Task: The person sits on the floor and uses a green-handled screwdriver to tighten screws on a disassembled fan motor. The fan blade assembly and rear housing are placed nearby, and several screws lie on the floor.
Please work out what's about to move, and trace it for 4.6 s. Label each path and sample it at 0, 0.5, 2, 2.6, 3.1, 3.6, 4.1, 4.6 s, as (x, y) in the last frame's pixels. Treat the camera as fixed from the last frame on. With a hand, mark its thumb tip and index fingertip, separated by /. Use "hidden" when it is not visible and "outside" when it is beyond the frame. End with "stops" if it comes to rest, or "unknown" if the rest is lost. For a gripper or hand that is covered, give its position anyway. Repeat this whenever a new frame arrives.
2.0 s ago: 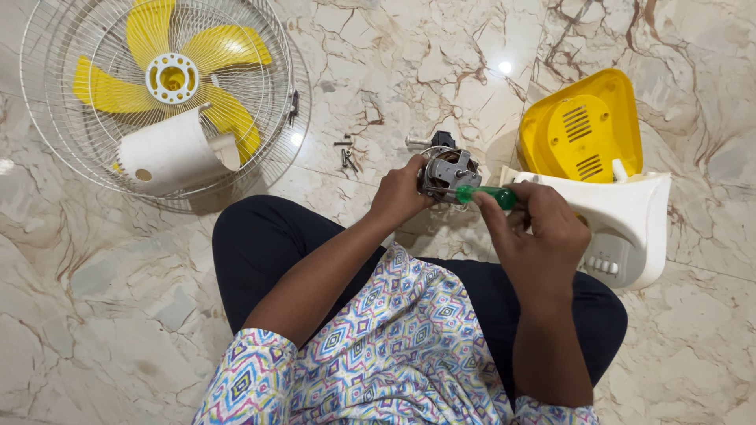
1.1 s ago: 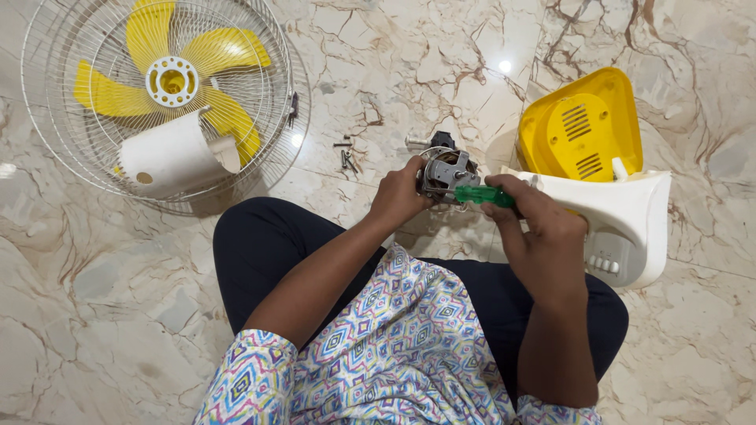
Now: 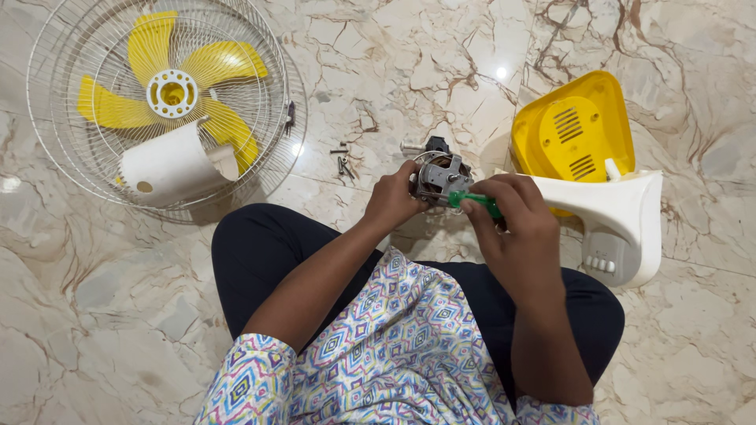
green-handled screwdriver: (470, 202) (457, 201) (460, 199) (465, 195) (474, 194) (507, 192) (501, 184) (477, 188)
right hand: (467, 201)/(477, 190) (470, 216)/(464, 187) (472, 213)/(464, 188) (464, 198)/(485, 181) (462, 192)/(497, 194) (531, 179)/(548, 178) (467, 190)/(489, 167) (453, 205)/(466, 170)

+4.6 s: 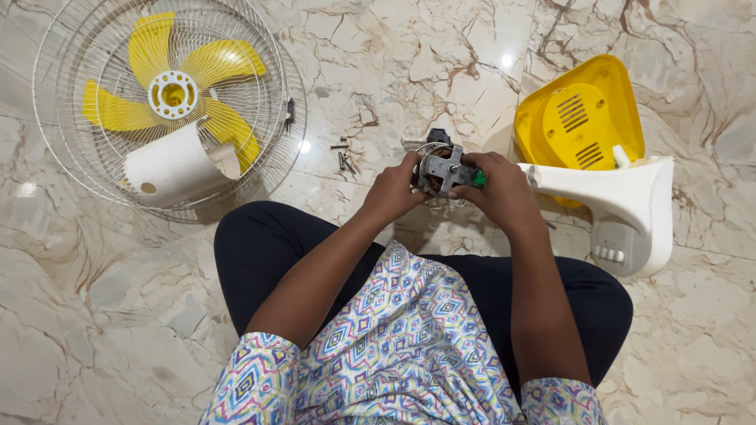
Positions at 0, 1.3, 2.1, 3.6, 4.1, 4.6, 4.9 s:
left hand: (434, 197)/(421, 161) (335, 150)/(328, 146) (431, 182)/(436, 173) (456, 196)/(459, 185) stops
right hand: (453, 196)/(466, 161) (458, 190)/(464, 160) (460, 183)/(466, 160) stops

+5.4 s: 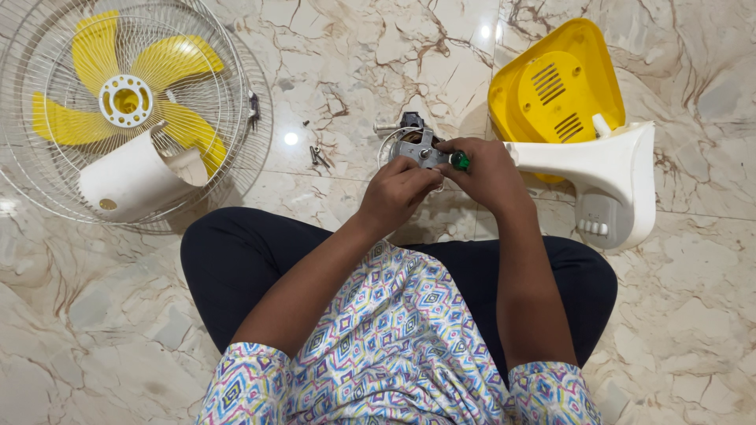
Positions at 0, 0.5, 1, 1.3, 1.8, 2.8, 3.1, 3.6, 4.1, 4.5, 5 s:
green-handled screwdriver: (459, 161) (460, 161) (459, 160) (460, 161) (460, 161) (462, 161) (464, 161) (509, 177) (453, 195) (489, 192) (478, 177)
left hand: (434, 186)/(437, 177) (432, 186)/(437, 177) (433, 185)/(437, 177) (434, 185)/(437, 177) (434, 187)/(438, 177) (428, 180)/(423, 154) (426, 183)/(430, 159) (423, 184)/(427, 159) (428, 181)/(433, 156) (425, 182)/(431, 155) (421, 174)/(430, 150)
right hand: (439, 170)/(440, 147) (438, 170)/(439, 147) (440, 170)/(439, 147) (439, 170)/(439, 147) (437, 168)/(437, 144) (432, 169)/(435, 144) (431, 165)/(438, 139) (471, 164)/(478, 158) (438, 185)/(440, 173) (537, 173)/(519, 181) (554, 154)/(506, 171)

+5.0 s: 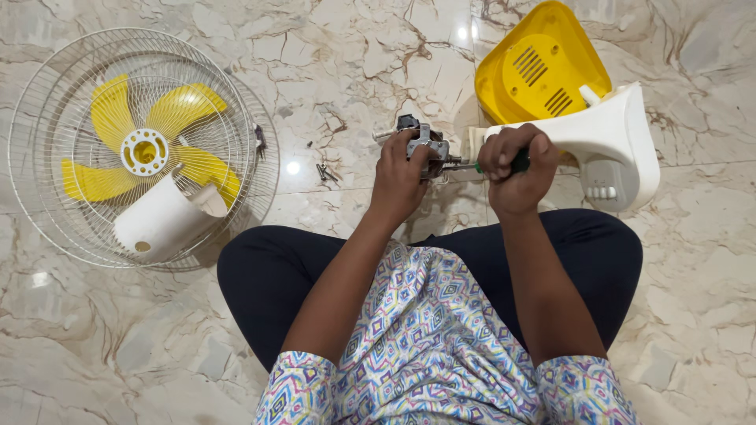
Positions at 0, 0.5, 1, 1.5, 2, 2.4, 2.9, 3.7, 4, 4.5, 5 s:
green-handled screwdriver: (483, 166) (487, 169) (484, 169) (476, 166) (475, 165) (477, 164) (476, 164) (476, 149) (488, 158) (485, 158) (479, 159)
left hand: (426, 175)/(431, 150) (427, 174)/(432, 151) (426, 177)/(433, 151) (427, 176)/(433, 149) (425, 176)/(432, 148) (425, 176)/(433, 149) (427, 174)/(432, 149) (425, 175)/(432, 149) (425, 175)/(433, 150) (430, 180)/(434, 150) (446, 177)/(443, 158)
right hand: (553, 130)/(509, 156) (549, 148)/(512, 171) (543, 142)/(505, 167) (525, 140)/(496, 161) (526, 140)/(497, 163) (529, 142)/(499, 164) (529, 139)/(498, 162) (499, 139)/(494, 118) (496, 136)/(513, 133) (494, 156)/(501, 125) (479, 159)/(484, 133)

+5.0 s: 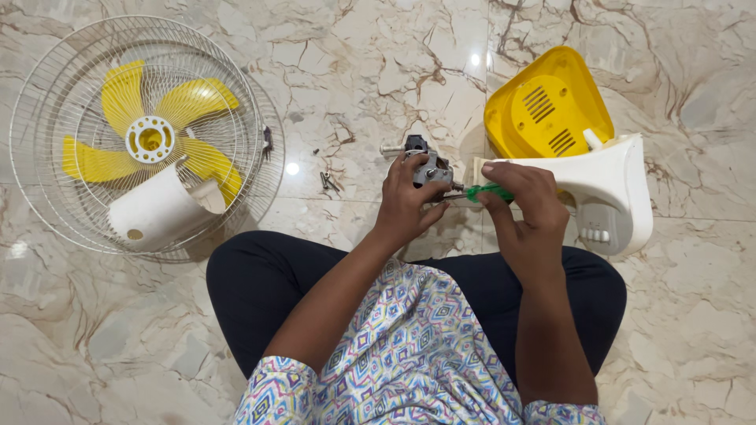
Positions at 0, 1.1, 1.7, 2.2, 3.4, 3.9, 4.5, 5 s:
right hand: (480, 194)/(489, 170) (502, 217)/(494, 186) (484, 225)/(479, 200) (482, 219)/(488, 195) (486, 201)/(523, 188) (497, 218)/(497, 196) (498, 221)/(504, 194) (513, 227)/(497, 208)

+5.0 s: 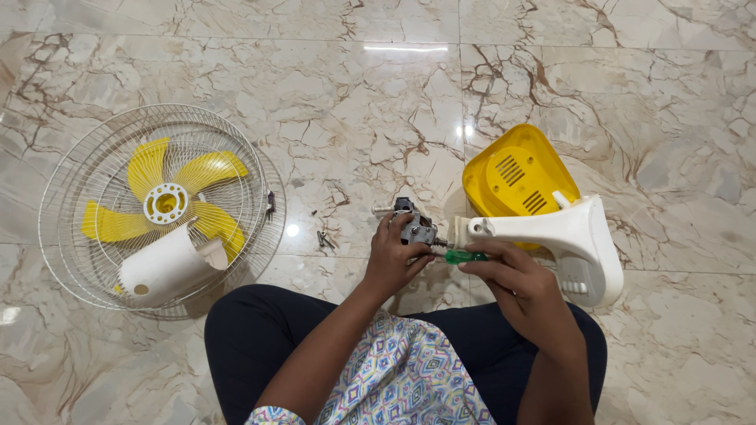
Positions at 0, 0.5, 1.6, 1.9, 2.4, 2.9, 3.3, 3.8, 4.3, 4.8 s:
right hand: (481, 279)/(465, 262) (481, 283)/(468, 266) (464, 265)/(468, 246) (479, 267)/(468, 246) (468, 276)/(464, 253) (456, 272)/(466, 249) (463, 270)/(468, 246) (470, 274)/(470, 254) (467, 283)/(462, 261) (470, 276)/(469, 256)

